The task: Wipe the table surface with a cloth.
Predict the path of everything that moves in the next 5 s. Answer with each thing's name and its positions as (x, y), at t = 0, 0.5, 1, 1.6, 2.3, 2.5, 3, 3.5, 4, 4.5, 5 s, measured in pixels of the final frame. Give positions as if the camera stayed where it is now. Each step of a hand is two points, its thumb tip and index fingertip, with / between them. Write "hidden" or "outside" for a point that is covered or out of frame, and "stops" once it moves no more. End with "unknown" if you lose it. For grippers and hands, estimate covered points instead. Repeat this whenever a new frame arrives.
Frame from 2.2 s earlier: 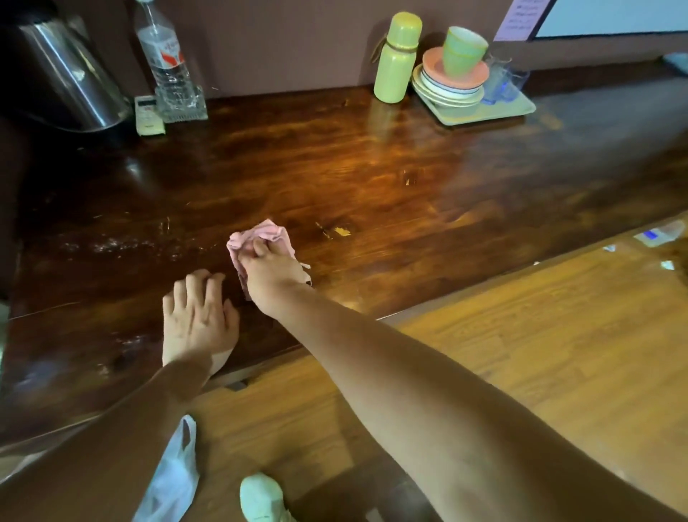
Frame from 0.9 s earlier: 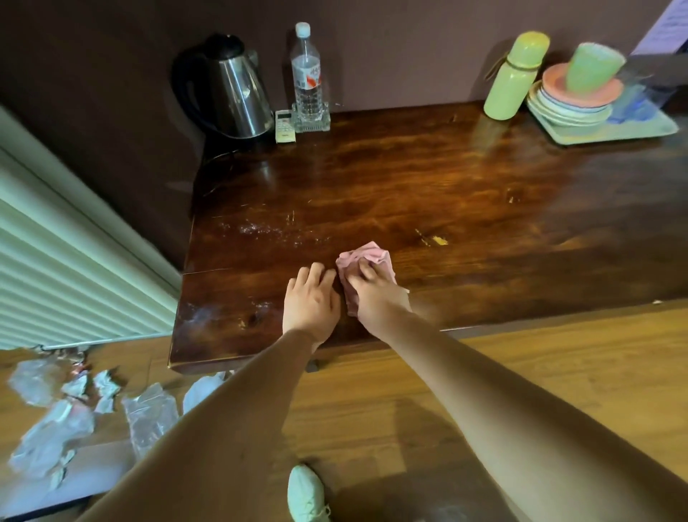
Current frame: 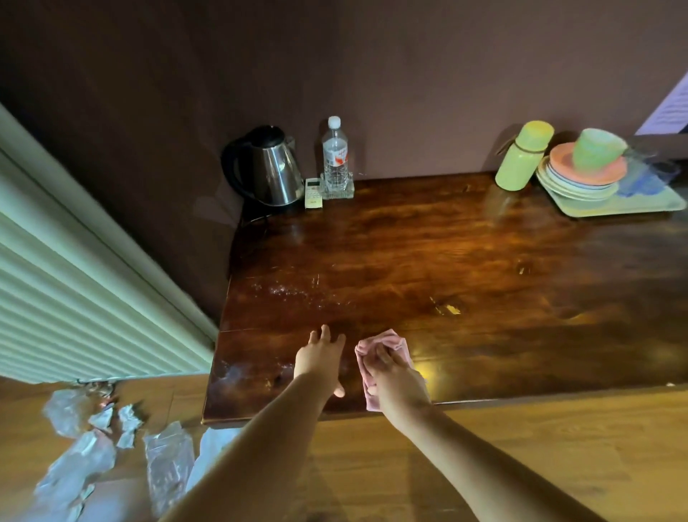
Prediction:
pink cloth: (377, 365) (369, 364) (361, 318) (357, 313) (355, 286) (355, 306) (351, 265) (347, 255) (348, 256) (343, 214) (338, 208)
left hand: (339, 395)/(338, 329) (342, 396)/(334, 336) (342, 397)/(333, 329) (337, 388)/(327, 334) (333, 358)/(320, 281) (326, 333)/(305, 264) (325, 323)/(314, 266) (316, 272)/(307, 247) (316, 273)/(317, 228) stops

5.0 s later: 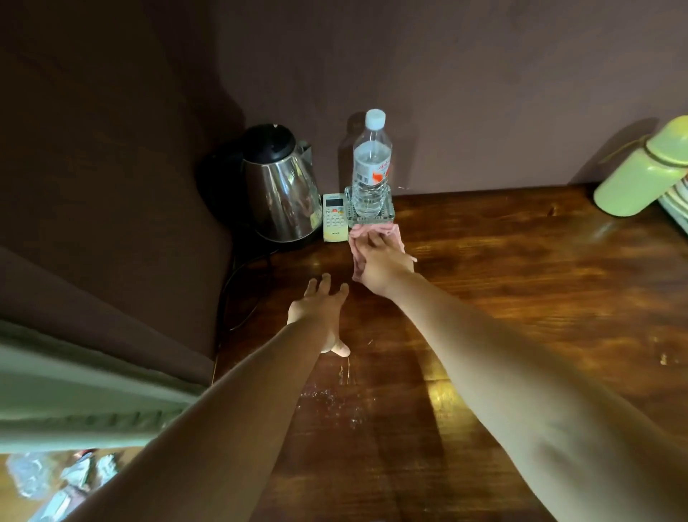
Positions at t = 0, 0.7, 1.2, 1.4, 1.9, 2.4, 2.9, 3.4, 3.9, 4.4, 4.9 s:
pink cloth: (375, 246) (372, 256) (377, 298) (373, 280) (376, 337) (380, 382) (378, 350) (383, 398) outside outside (385, 473)
left hand: (346, 352)/(346, 278) (346, 352)/(336, 278) (346, 351)/(333, 297) (346, 350)/(334, 296) (362, 368)/(340, 317) (353, 471)/(338, 339) (349, 470)/(331, 349) (348, 480)/(333, 437) outside/(332, 445) outside/(333, 458) outside/(321, 445)
right hand: (353, 275)/(360, 230) (355, 278)/(358, 245) (358, 337)/(360, 288) (354, 314)/(360, 269) (362, 375)/(356, 322) (373, 418)/(365, 366) (363, 384)/(358, 333) (371, 435)/(360, 383) outside/(373, 506) outside outside/(360, 446)

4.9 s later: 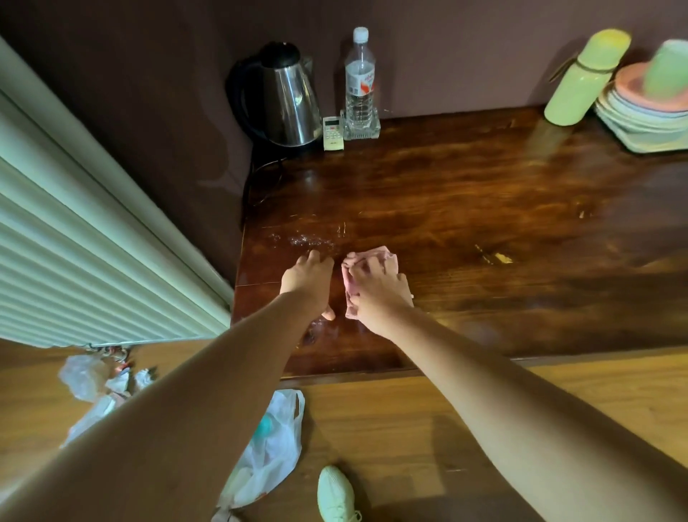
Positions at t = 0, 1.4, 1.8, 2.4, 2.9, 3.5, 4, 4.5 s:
pink cloth: (370, 277) (365, 275) (367, 275) (362, 274) (352, 245) (342, 199) (336, 184) (335, 188)
left hand: (330, 321)/(325, 266) (354, 270)/(364, 264) (365, 278)/(369, 271) (363, 295)/(367, 252) (342, 280)/(355, 224) (339, 227)/(343, 178) (334, 207)/(337, 165) (333, 212)/(335, 169)
right hand: (350, 311)/(352, 261) (403, 279)/(401, 249) (404, 282)/(404, 248) (387, 285)/(398, 255) (398, 275)/(396, 246) (386, 240)/(382, 216) (374, 221)/(370, 184) (372, 222)/(369, 184)

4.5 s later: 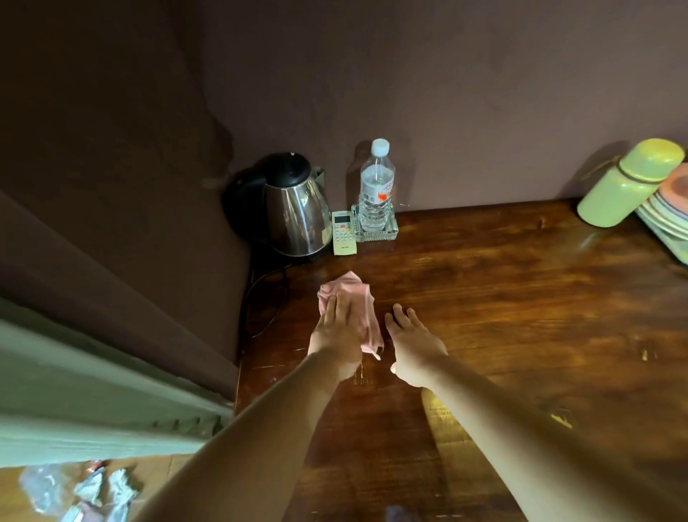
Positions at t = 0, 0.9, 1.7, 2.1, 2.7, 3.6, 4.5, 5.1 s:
pink cloth: (348, 311) (344, 307) (348, 320) (354, 403) (355, 424) outside outside (335, 422)
left hand: (346, 340)/(349, 290) (339, 334)/(350, 283) (334, 345)/(356, 294) (341, 436)/(360, 377) (346, 461)/(366, 395) outside/(389, 514) outside/(375, 510) (326, 469)/(347, 391)
right hand: (394, 360)/(389, 308) (395, 358)/(389, 306) (391, 366)/(390, 312) (398, 435)/(398, 374) (409, 502)/(405, 405) outside/(418, 438) outside/(415, 433) outside/(407, 426)

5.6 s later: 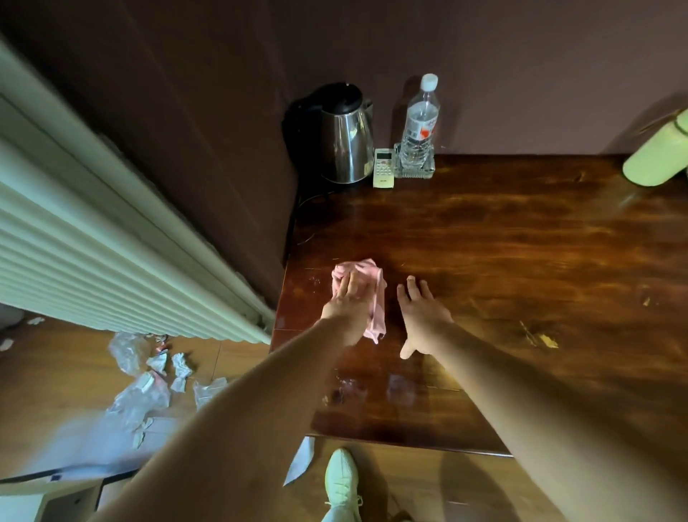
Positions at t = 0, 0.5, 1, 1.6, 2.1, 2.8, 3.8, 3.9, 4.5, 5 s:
pink cloth: (359, 297) (358, 288) (355, 214) (354, 213) (350, 254) (342, 243) (346, 274) (345, 273) (341, 337) (342, 392)
left hand: (354, 320)/(372, 273) (356, 318)/(366, 264) (351, 231)/(367, 194) (355, 230)/(361, 191) (353, 288)/(358, 232) (353, 269)/(349, 225) (339, 297)/(356, 255) (340, 296)/(355, 256) (336, 366)/(352, 313) (343, 427)/(352, 369)
right hand: (401, 354)/(404, 278) (395, 320)/(398, 261) (395, 313)/(392, 238) (396, 314)/(393, 238) (392, 312)/(391, 236) (392, 312)/(391, 236) (390, 340)/(391, 269) (390, 342)/(391, 270) (384, 362)/(387, 310) (384, 365)/(387, 313)

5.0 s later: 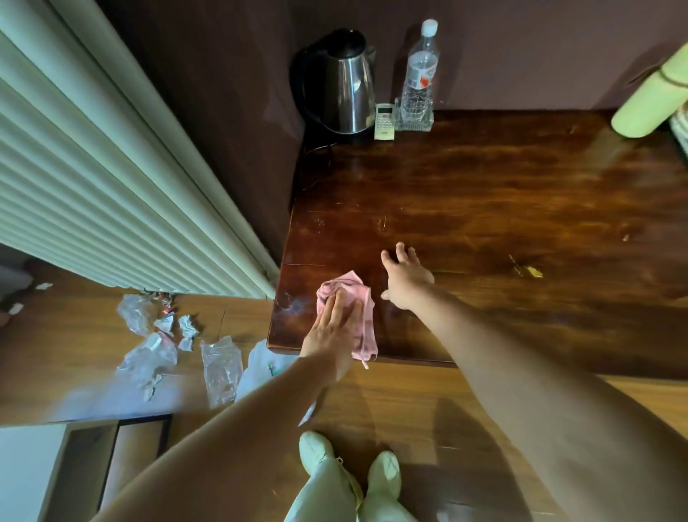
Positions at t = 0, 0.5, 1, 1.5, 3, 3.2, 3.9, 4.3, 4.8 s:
pink cloth: (346, 313) (339, 313) (330, 281) (330, 303) (334, 188) (334, 185) (326, 221) (322, 214) (311, 275)
left hand: (347, 344)/(355, 293) (338, 340)/(348, 292) (326, 298)/(343, 258) (320, 328)/(343, 279) (347, 219)/(347, 170) (344, 217)/(347, 165) (332, 248)/(335, 202) (325, 234)/(333, 197) (321, 291)/(324, 254)
right hand: (384, 290)/(387, 245) (375, 304)/(386, 250) (370, 313)/(387, 251) (368, 314)/(378, 247) (363, 262)/(372, 197) (363, 263)/(373, 198) (363, 260)/(375, 196) (366, 261)/(374, 199) (360, 318)/(360, 251)

